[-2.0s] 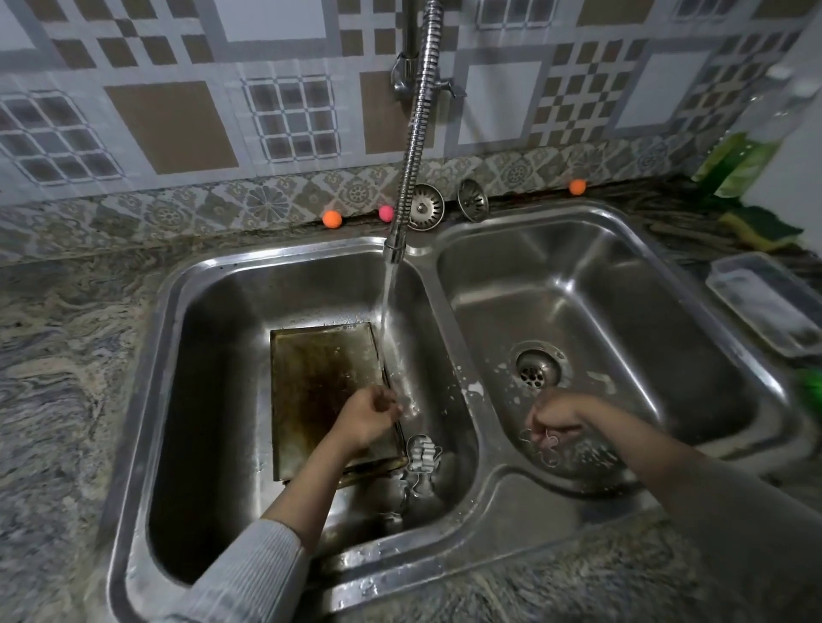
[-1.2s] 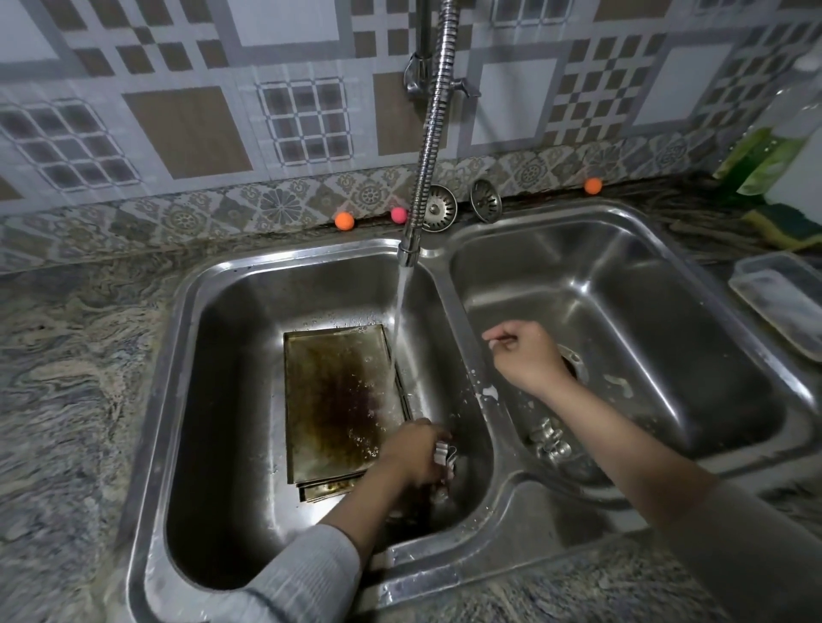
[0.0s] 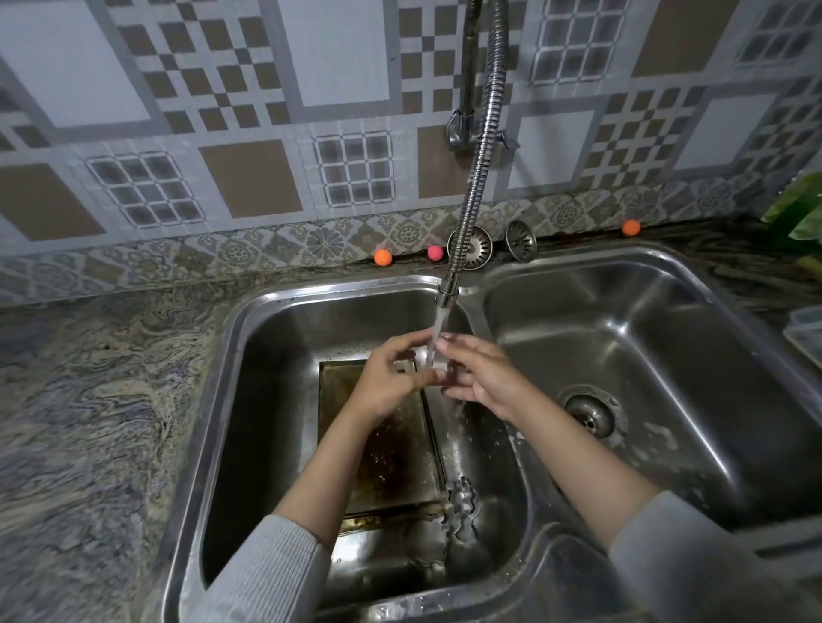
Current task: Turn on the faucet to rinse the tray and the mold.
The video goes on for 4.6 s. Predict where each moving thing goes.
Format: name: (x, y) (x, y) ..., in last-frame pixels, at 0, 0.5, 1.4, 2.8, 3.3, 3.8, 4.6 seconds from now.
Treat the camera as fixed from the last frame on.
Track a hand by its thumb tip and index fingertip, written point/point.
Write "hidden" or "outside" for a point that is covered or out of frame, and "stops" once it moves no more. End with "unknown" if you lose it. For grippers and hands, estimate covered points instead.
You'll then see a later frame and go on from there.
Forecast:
ridged metal cookie cutter: (430, 358) (427, 358) (445, 343) (418, 340) (415, 355) (422, 355) (589, 460)
left hand: (446, 373)/(439, 330) (448, 375)/(442, 335) (438, 332)/(439, 317) (397, 334)/(424, 334) (402, 372)/(425, 370) (391, 353)/(403, 370) (455, 509)/(466, 464)
right hand: (435, 343)/(431, 339) (440, 355)/(441, 333) (454, 356)/(441, 355) (426, 352)/(436, 334) (422, 350)/(428, 347) (411, 356)/(423, 344) (583, 479)/(589, 457)

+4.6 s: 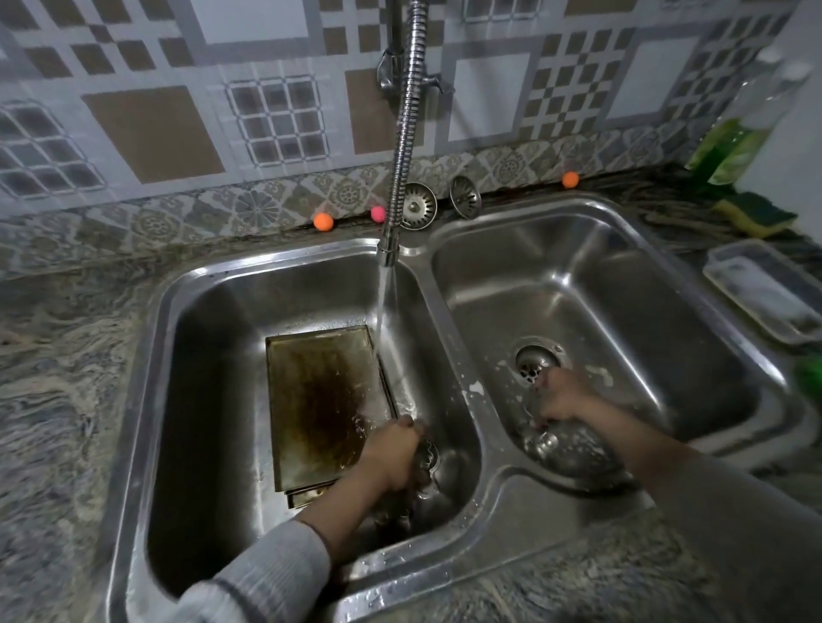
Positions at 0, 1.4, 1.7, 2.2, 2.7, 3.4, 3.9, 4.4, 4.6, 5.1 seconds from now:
flower-shaped metal cookie cutter: (423, 456) (379, 309) (379, 312) (391, 305) (370, 305) (370, 329) (478, 317) (539, 412) (536, 420) (536, 428)
left hand: (416, 467)/(425, 423) (382, 305)/(370, 292) (366, 298)/(379, 314) (384, 297)/(388, 294) (358, 296)/(361, 296) (362, 337)/(367, 313) (392, 345)/(395, 339) (425, 487)/(425, 440) (418, 495)/(426, 434) (418, 432)/(421, 419)
right hand: (533, 423)/(538, 402) (398, 306)/(389, 313) (383, 294)/(395, 313) (411, 297)/(413, 309) (387, 305)/(393, 298) (372, 335)/(385, 318) (481, 330)/(473, 306) (557, 426)/(539, 405) (550, 438)/(534, 410) (497, 380)/(490, 357)

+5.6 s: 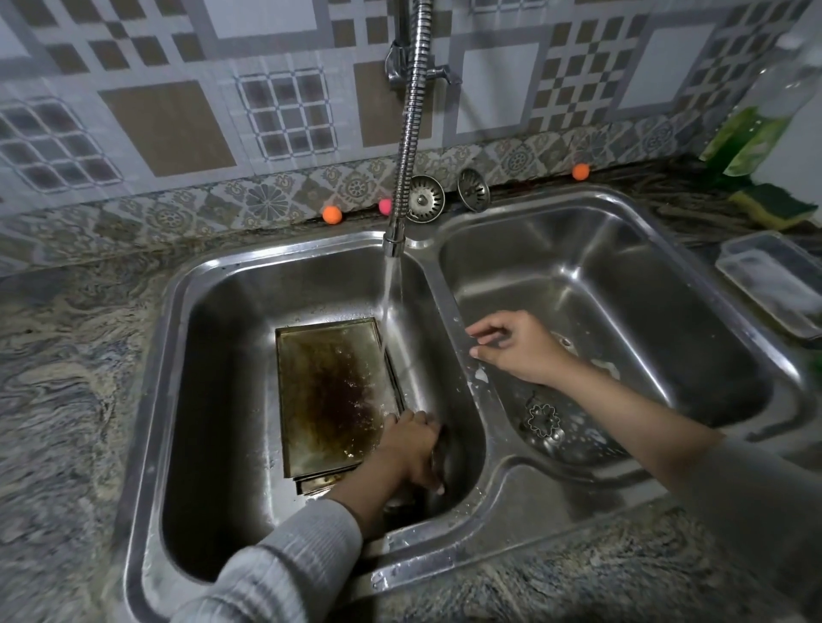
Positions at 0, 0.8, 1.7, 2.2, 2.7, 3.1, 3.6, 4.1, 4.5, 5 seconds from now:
shaped metal cookie cutter: (437, 460) (386, 321) (376, 304) (376, 295) (384, 312) (364, 310) (364, 309) (358, 315) (378, 323) (501, 333)
left hand: (440, 488)/(440, 423) (418, 340)/(365, 293) (401, 314)/(376, 278) (364, 278)/(386, 286) (363, 293)/(373, 294) (371, 306)/(352, 294) (373, 304)/(347, 294) (357, 305)/(359, 307) (358, 325)/(389, 312) (422, 441)/(409, 426)
right hand: (470, 349)/(467, 332) (405, 323)/(407, 309) (395, 298)/(392, 304) (390, 299)/(387, 297) (402, 310)/(398, 320) (387, 307)/(391, 316) (387, 317)/(392, 311) (372, 324)/(378, 315) (376, 359)/(385, 305) (488, 365)/(502, 309)

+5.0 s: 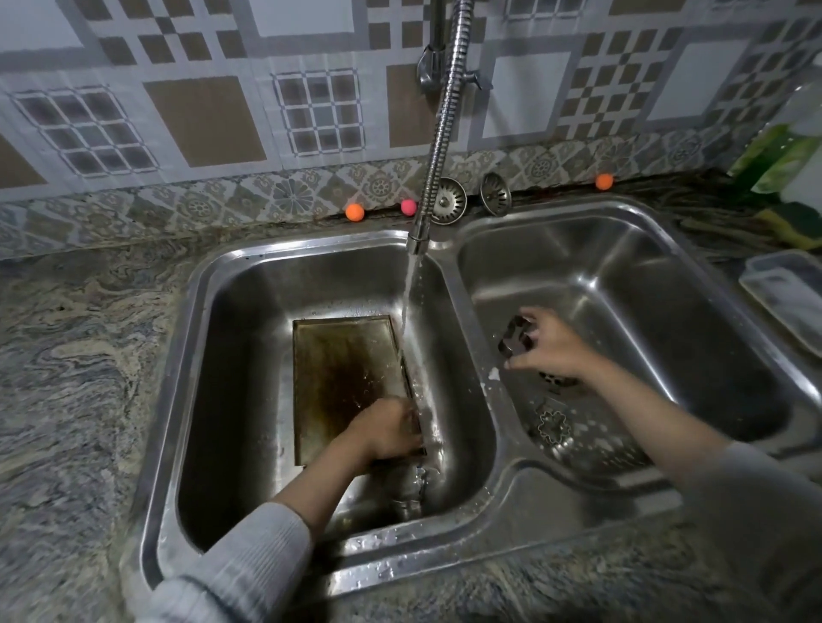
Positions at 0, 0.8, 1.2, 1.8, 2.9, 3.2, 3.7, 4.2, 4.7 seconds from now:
shaped metal cookie cutter: (518, 337) (532, 405) stops
shaped metal cookie cutter: (407, 479) (414, 483) (426, 410) (395, 311) (383, 309) (397, 311) (397, 316) (401, 311) (392, 321)
left hand: (432, 440)/(420, 424) (407, 500)/(433, 459) (429, 434)/(429, 386) (408, 323)/(385, 294) (380, 297)/(383, 325) (381, 305)/(399, 325) (393, 294)/(413, 314) (376, 299)/(406, 316) (373, 309)/(389, 305)
right hand: (502, 368)/(519, 314) (527, 434)/(524, 371) (497, 348)/(503, 318) (416, 324)/(418, 297) (410, 305)/(405, 295) (419, 302)/(418, 295) (401, 304)/(404, 310) (413, 307)/(416, 300) (403, 326)/(411, 314)

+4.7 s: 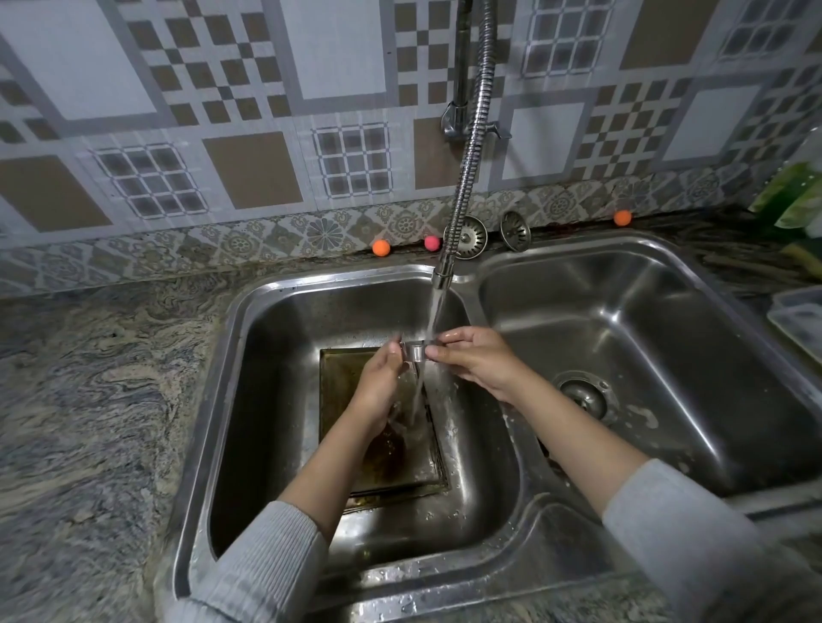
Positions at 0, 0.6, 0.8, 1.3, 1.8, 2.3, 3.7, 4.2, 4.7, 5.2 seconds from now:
shaped metal cookie cutter: (416, 351) (578, 389) (616, 435) (623, 460) (623, 460) (623, 460) hidden hidden hidden hidden
stained rectangular metal tray: (379, 420) (379, 420) (379, 420) (379, 420) (379, 420) (371, 405) (435, 364) (445, 345) (418, 348) (403, 331)
left hand: (397, 339)/(412, 335) (436, 353)/(440, 369) (438, 361)/(446, 372) (423, 364)/(434, 372) (369, 413)/(353, 409) (334, 419)/(331, 387) (385, 367)/(384, 335) (396, 349)/(388, 315) (360, 359)/(353, 328) (416, 313)/(410, 290)
right hand: (426, 356)/(434, 345) (587, 409)/(585, 376) (620, 456)/(616, 431) (598, 432)/(599, 412) (417, 426)/(418, 425) (409, 421)/(418, 417) (426, 349)/(436, 312) (426, 300)/(441, 276) (453, 335)/(469, 305) (421, 334)/(415, 318)

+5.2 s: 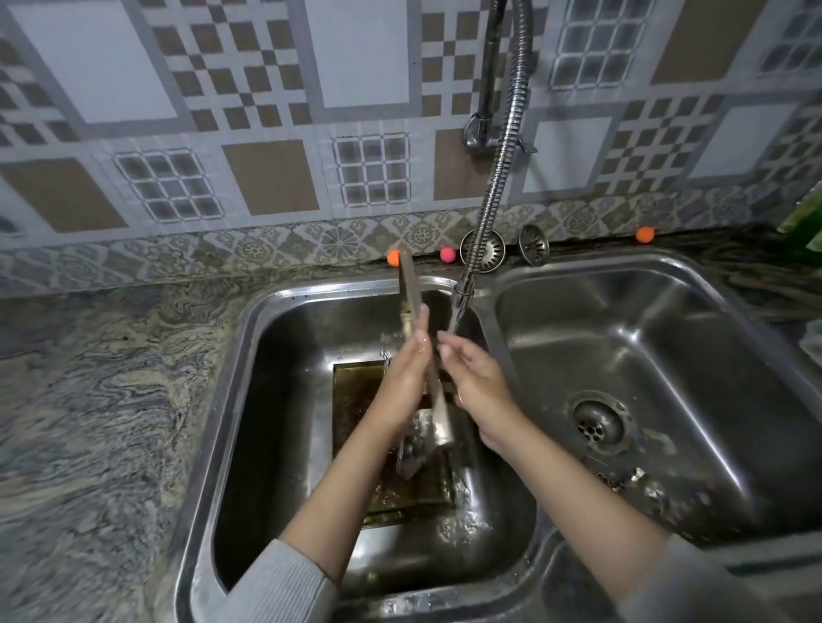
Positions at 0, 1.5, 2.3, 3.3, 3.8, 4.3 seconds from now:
stained rectangular metal tray: (423, 353) (476, 352) (472, 348) (597, 392) stops
left hand: (434, 332)/(427, 306) (434, 332)/(411, 304) (416, 356)/(404, 317) (400, 413)/(380, 394) (382, 433)/(361, 409) (359, 429)/(353, 415)
right hand: (437, 352)/(431, 335) (420, 346)/(421, 306) (521, 332)/(542, 313) (563, 412)/(558, 375) (556, 358)/(561, 333) (427, 439)/(428, 411)

